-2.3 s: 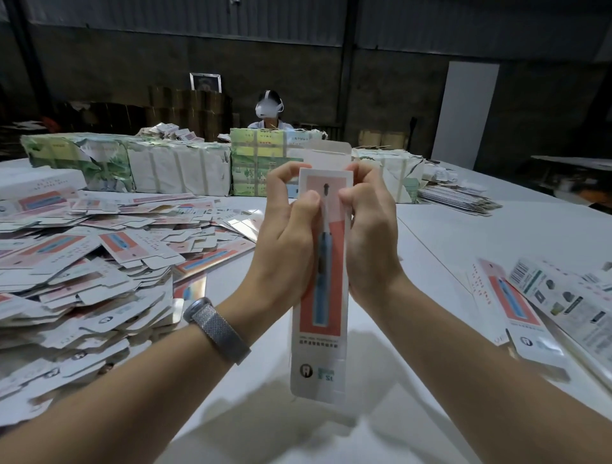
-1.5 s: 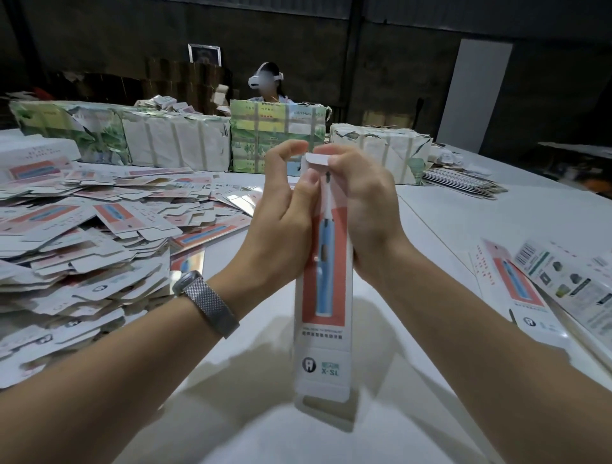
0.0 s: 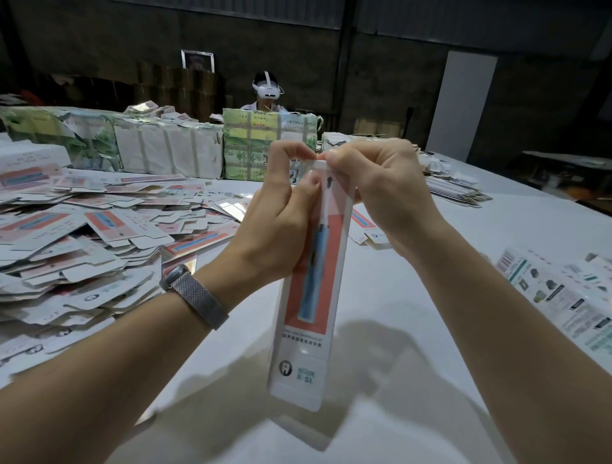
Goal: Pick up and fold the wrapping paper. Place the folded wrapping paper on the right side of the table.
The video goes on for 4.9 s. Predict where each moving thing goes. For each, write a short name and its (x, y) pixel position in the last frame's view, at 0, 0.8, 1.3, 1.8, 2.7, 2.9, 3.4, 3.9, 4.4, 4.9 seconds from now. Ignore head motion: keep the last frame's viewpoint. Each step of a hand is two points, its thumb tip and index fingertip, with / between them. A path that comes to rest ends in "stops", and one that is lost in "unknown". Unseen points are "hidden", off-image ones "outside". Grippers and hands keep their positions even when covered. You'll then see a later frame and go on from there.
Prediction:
white and red toothbrush carton: (312, 279) (398, 227) (570, 306) (544, 298) stops
white and red toothbrush carton: (122, 229) (122, 229) hidden hidden (119, 235) (129, 220) (285, 201) (308, 233) (300, 239) (302, 228)
left hand: (315, 170)/(315, 162) (333, 171)/(339, 143) unknown
right hand: (331, 155)/(325, 187) (344, 180)/(354, 144) (563, 256)/(571, 242) (407, 202)/(405, 208) (271, 212)/(272, 229) (282, 202)/(279, 212) (256, 216)/(290, 125) (307, 178)/(272, 182) (329, 161)/(334, 129) (314, 152)/(325, 163)

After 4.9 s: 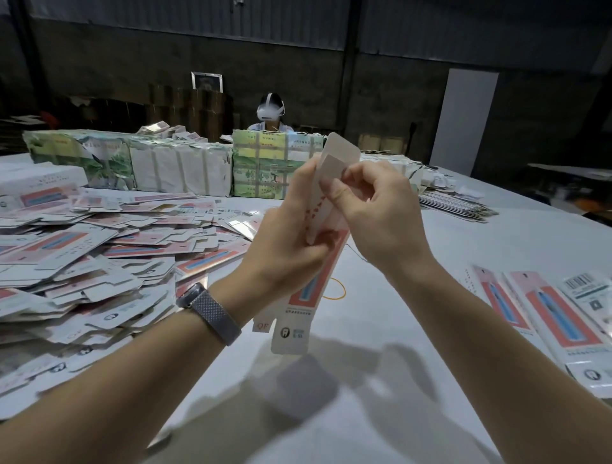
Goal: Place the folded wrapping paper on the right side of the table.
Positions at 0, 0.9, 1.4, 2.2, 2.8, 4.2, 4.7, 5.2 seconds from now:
white and red toothbrush carton: (314, 251) (323, 227) (307, 247) (325, 263) (326, 272) (327, 296) (331, 300) (326, 304)
left hand: (332, 236)/(327, 154) (361, 240)/(348, 157) (351, 213)/(348, 211) (313, 188)/(301, 148) (322, 196)/(324, 172) (333, 201)/(331, 159) (344, 206)/(342, 162) (341, 201)/(345, 161)
right hand: (323, 177)/(333, 187) (325, 143)/(338, 169) (328, 150)/(338, 146) (334, 186)/(343, 135) (335, 199)/(321, 164) (344, 189)/(320, 184) (360, 186)/(337, 180) (359, 181)/(335, 189)

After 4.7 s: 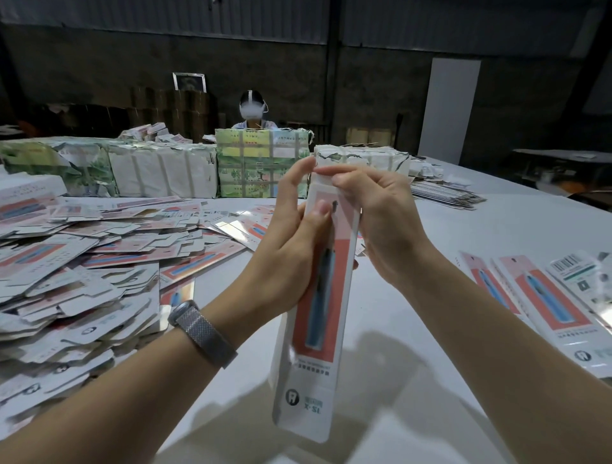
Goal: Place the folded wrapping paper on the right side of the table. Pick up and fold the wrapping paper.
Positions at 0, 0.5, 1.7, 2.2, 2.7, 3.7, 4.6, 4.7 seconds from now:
white and red toothbrush carton: (318, 298) (312, 303) (483, 263) outside hidden hidden hidden hidden
white and red toothbrush carton: (197, 262) (197, 262) (197, 262) (197, 262) (197, 262) (220, 262) (295, 232) (298, 226)
left hand: (325, 201)/(320, 155) (321, 196)/(324, 154) (327, 208)/(340, 182) unknown
right hand: (341, 179)/(318, 175) (340, 174)/(315, 184) (443, 200)/(457, 168) outside (275, 219)/(273, 227) (253, 223)/(251, 237) (325, 147)/(316, 139) (321, 164)/(324, 128)

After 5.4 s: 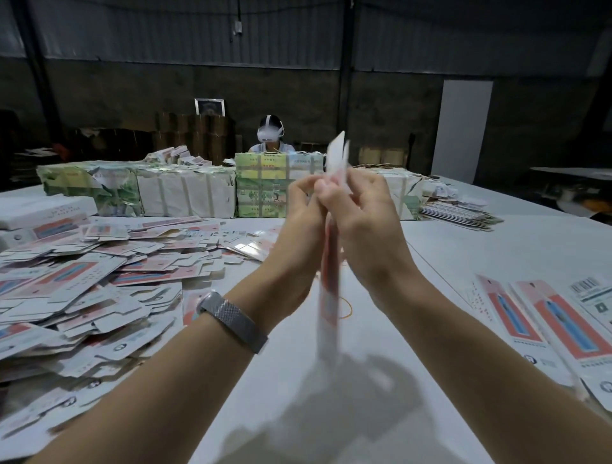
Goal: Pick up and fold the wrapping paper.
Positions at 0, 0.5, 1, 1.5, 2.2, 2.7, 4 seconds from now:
white and red toothbrush carton: (331, 254) (330, 289) (330, 306) (336, 300) (316, 299) (326, 308) (337, 323)
left hand: (328, 169)/(348, 185) (314, 207)/(317, 201) (344, 234)/(319, 201) (321, 212)/(300, 181) (315, 213)/(310, 186) (324, 216)/(324, 198) (331, 227)/(324, 190)
right hand: (322, 177)/(313, 168) (326, 195)/(326, 170) (322, 205)/(314, 198) (334, 197)/(330, 173) (334, 210)/(320, 189) (336, 215)/(332, 199) (332, 207)/(317, 206)

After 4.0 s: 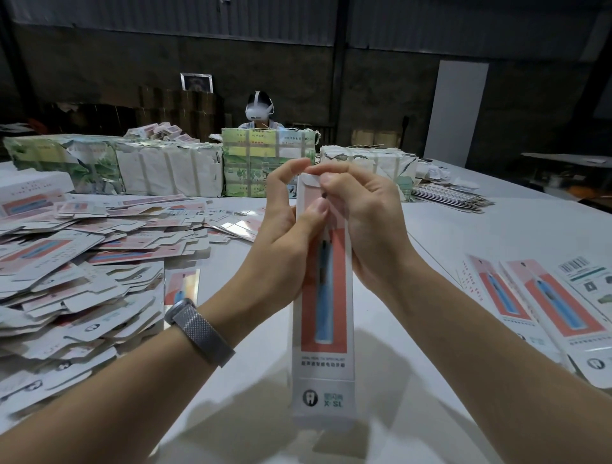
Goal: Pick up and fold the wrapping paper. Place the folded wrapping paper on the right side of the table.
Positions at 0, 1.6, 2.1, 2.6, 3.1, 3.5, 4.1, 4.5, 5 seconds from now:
white and red toothbrush carton: (323, 295) (408, 259) outside (607, 291) stops
white and red toothbrush carton: (136, 255) (136, 255) (138, 266) (140, 277) (142, 288) (156, 278) (188, 277) (317, 242) (317, 250)
left hand: (322, 200)/(314, 160) (326, 179)/(334, 175) unknown
right hand: (323, 179)/(307, 177) (312, 182)/(341, 127) (585, 268)/(592, 261) (382, 210)/(372, 207) (250, 241)/(243, 246) (256, 238)/(248, 242) (285, 222)/(276, 199) (311, 204)/(304, 188) (350, 183)/(359, 139)

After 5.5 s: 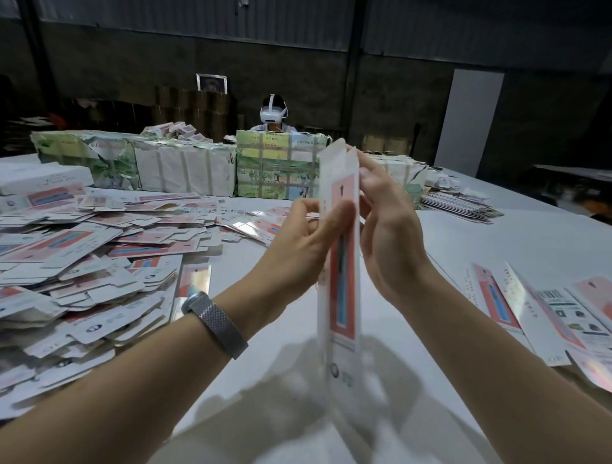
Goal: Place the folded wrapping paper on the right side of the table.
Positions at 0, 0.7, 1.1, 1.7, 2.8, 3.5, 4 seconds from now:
white and red toothbrush carton: (341, 273) (331, 291) (325, 301) (331, 284) (338, 296) (332, 296) (333, 297)
left hand: (356, 193)/(341, 211) (299, 182)/(354, 227) (308, 181)/(356, 235) (340, 188)/(330, 190) (324, 185)/(334, 190) (331, 186)/(337, 175) (343, 200)/(340, 164)
right hand: (359, 169)/(335, 148) (335, 182)/(331, 191) (330, 171)/(332, 196) (333, 180)/(317, 171) (352, 191)/(346, 191) (342, 185)/(329, 179) (350, 183)/(333, 179)

